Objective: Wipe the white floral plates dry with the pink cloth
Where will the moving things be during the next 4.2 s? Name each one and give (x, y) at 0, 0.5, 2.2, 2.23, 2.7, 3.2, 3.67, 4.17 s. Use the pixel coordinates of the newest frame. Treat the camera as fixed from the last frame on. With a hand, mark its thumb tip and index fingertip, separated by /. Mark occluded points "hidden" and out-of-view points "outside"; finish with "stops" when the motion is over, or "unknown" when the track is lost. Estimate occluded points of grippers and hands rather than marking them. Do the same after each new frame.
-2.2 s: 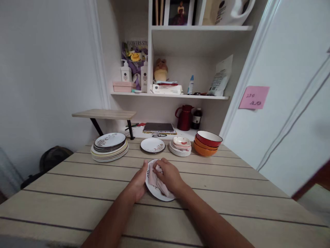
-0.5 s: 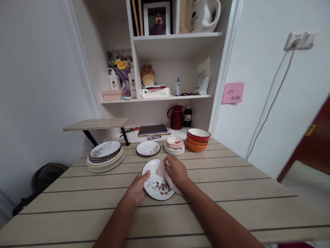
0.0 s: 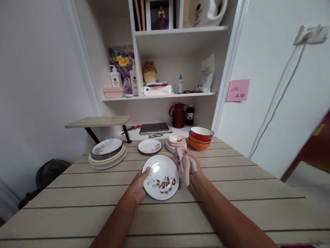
white floral plate: (160, 177) (157, 180) (161, 169) (161, 169) (161, 176) stops
pink cloth: (185, 167) (160, 182) (159, 172) (159, 172) (157, 172) (148, 175) (164, 177) (165, 178)
right hand: (182, 152)/(179, 151) (168, 159)/(162, 150) (167, 165)/(164, 162) (167, 166)/(164, 162) (166, 167)/(162, 161) stops

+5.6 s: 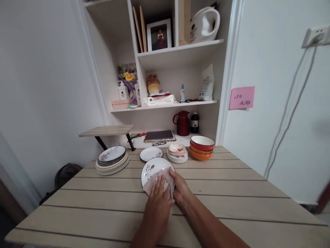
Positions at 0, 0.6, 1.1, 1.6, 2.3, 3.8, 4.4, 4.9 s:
white floral plate: (158, 178) (156, 179) (156, 181) (155, 180) (157, 178) (157, 180) (153, 184) (155, 184)
pink cloth: (159, 183) (157, 185) (157, 175) (156, 185) (157, 192) (154, 190) (157, 187) (158, 184)
left hand: (168, 201)/(171, 183) (160, 190)/(161, 176) (163, 174)/(158, 165) (165, 194)/(169, 177) (164, 199)/(165, 183) (146, 173)/(140, 166) (153, 174)/(148, 162) (154, 184)/(159, 172)
right hand: (168, 168)/(163, 169) (167, 168)/(161, 170) (167, 169)/(161, 168) (166, 169)/(161, 170) (166, 169)/(161, 170) (165, 170)/(162, 168) (161, 172)/(158, 170) (164, 171)/(160, 170)

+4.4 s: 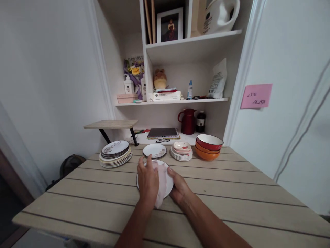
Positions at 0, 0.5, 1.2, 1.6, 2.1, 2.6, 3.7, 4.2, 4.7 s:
white floral plate: (156, 180) (158, 179) (156, 180) (157, 177) (156, 181) (160, 174) (155, 181) (160, 177) (159, 175)
pink cloth: (160, 183) (162, 180) (164, 173) (168, 188) (152, 178) (161, 185) (159, 166) (153, 177) (166, 182)
left hand: (156, 169)/(151, 157) (157, 180)/(163, 168) (167, 176)/(169, 160) (166, 198)/(174, 186) (156, 183)/(155, 166) (168, 203)/(172, 183) (169, 185)/(169, 167) (165, 205)/(166, 184) (169, 199)/(171, 179)
right hand: (165, 168)/(161, 166) (167, 168)/(163, 166) (168, 166)/(160, 164) (169, 165)/(160, 169) (165, 167)/(161, 165) (172, 164)/(167, 164) (167, 166)/(163, 165) (171, 164)/(165, 164) (170, 164)/(161, 168)

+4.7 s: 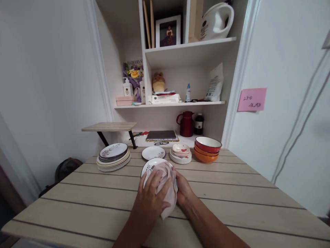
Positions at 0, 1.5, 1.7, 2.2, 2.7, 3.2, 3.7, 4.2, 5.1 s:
white floral plate: (158, 178) (158, 178) (156, 182) (158, 185) (162, 179) (166, 172) (160, 178) (161, 191) (158, 174)
pink cloth: (166, 186) (168, 190) (166, 183) (146, 177) (148, 178) (157, 176) (151, 195) (142, 194) (145, 181)
left hand: (169, 203)/(170, 183) (164, 189)/(166, 178) (166, 180)/(164, 168) (149, 172)/(139, 164) (152, 172)/(154, 170) (161, 175)/(157, 167) (156, 178)/(154, 171) (152, 177)/(155, 176) (150, 166)/(152, 163)
right hand: (169, 167)/(160, 171) (169, 169)/(165, 168) (166, 170)/(163, 167) (166, 170)/(165, 167) (170, 168)/(171, 165) (176, 166)/(174, 164) (172, 167)/(170, 164) (164, 172)/(162, 168) (165, 167)/(165, 163)

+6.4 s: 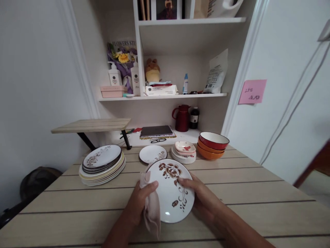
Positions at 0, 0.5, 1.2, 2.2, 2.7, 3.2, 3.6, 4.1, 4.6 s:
white floral plate: (170, 191) (167, 179) (171, 196) (170, 200) (167, 188) (170, 200) (164, 187) (171, 213) (169, 190)
pink cloth: (151, 205) (158, 198) (150, 209) (151, 210) (149, 203) (144, 212) (147, 198) (142, 215) (150, 196)
left hand: (157, 182)/(157, 174) (158, 178)/(160, 173) (159, 184)/(161, 176) (160, 187)/(161, 177) (154, 181)/(158, 175) (157, 186)/(159, 176) (154, 178)/(158, 174) (157, 191)/(157, 175) (155, 176)/(160, 174)
right hand: (178, 179)/(172, 170) (178, 173)/(171, 171) (178, 181)/(170, 176) (175, 180)/(170, 176) (177, 177)/(168, 176) (177, 182)/(169, 181) (175, 180)/(168, 178) (176, 188)/(167, 182) (178, 177)/(174, 173)

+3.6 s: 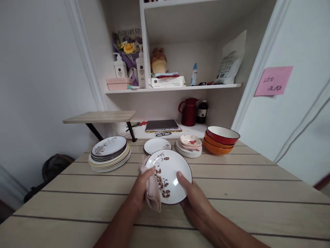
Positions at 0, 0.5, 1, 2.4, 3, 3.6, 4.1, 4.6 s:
white floral plate: (168, 177) (173, 201) (173, 180) (173, 175) (171, 193) (170, 191) (169, 181) (173, 173)
pink cloth: (151, 185) (146, 200) (153, 184) (158, 186) (148, 197) (146, 186) (150, 189) (142, 173)
left hand: (158, 167)/(162, 165) (160, 179)/(161, 165) (159, 166)/(164, 165) (161, 168)/(159, 161) (158, 176)/(160, 166) (153, 167)/(164, 170) (158, 172)/(158, 166) (137, 161)/(146, 162)
right hand: (179, 171)/(172, 169) (179, 178)/(170, 172) (182, 168)/(179, 164) (183, 169)/(177, 167) (178, 174)/(171, 173) (177, 173)/(170, 175) (178, 171)/(172, 176) (181, 173)/(184, 182)

